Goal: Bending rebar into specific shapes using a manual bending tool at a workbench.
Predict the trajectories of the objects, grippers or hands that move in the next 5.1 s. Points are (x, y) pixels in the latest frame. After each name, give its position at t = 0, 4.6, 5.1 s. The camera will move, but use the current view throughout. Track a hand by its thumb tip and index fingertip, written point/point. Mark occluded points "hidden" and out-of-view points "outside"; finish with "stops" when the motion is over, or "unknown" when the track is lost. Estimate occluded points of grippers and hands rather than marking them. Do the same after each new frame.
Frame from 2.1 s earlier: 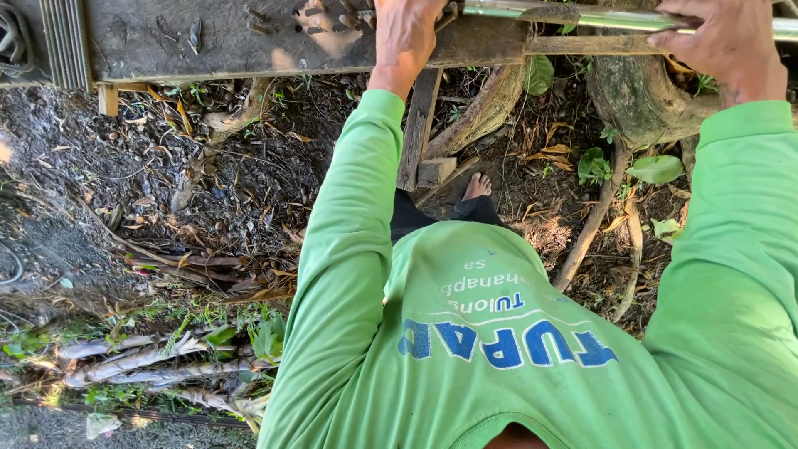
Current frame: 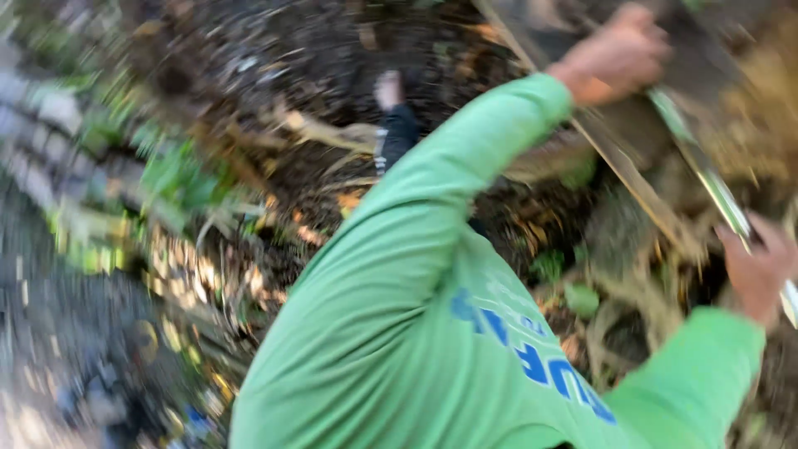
shiny metal bending pipe: (719, 191) (641, 367) (639, 248)
right hand: (726, 240)/(741, 228) (615, 371)/(616, 375) (498, 307)/(498, 311)

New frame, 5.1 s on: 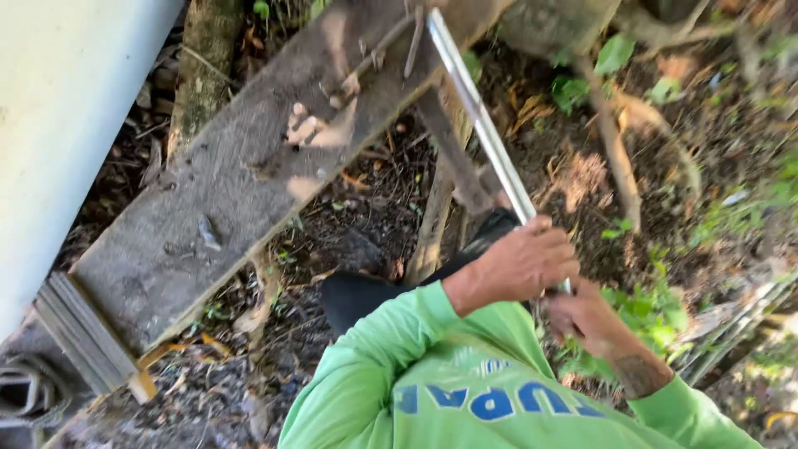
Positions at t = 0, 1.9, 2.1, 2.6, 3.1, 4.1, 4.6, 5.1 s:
shiny metal bending pipe: (495, 150) (595, 39) (583, 31) (584, 42) (537, 87) (408, 162) (412, 148) (405, 153)
short rebar piece: (384, 44) hidden hidden hidden hidden (380, 124) (389, 124) hidden
left hand: (563, 270)/(565, 267) (415, 45)/(419, 51) (374, 97)/(382, 96) (382, 133)/(387, 130) (393, 124)/(377, 121) (464, 205)/(425, 206) (464, 201)/(427, 196) (451, 203)/(411, 199)
right hand: (547, 294)/(553, 295) (676, 170)/(686, 170) (672, 166)/(680, 165) (655, 157)/(664, 154) (647, 170)/(655, 168) (428, 58)/(431, 54) (441, 53)/(439, 56) (433, 57)/(440, 57)

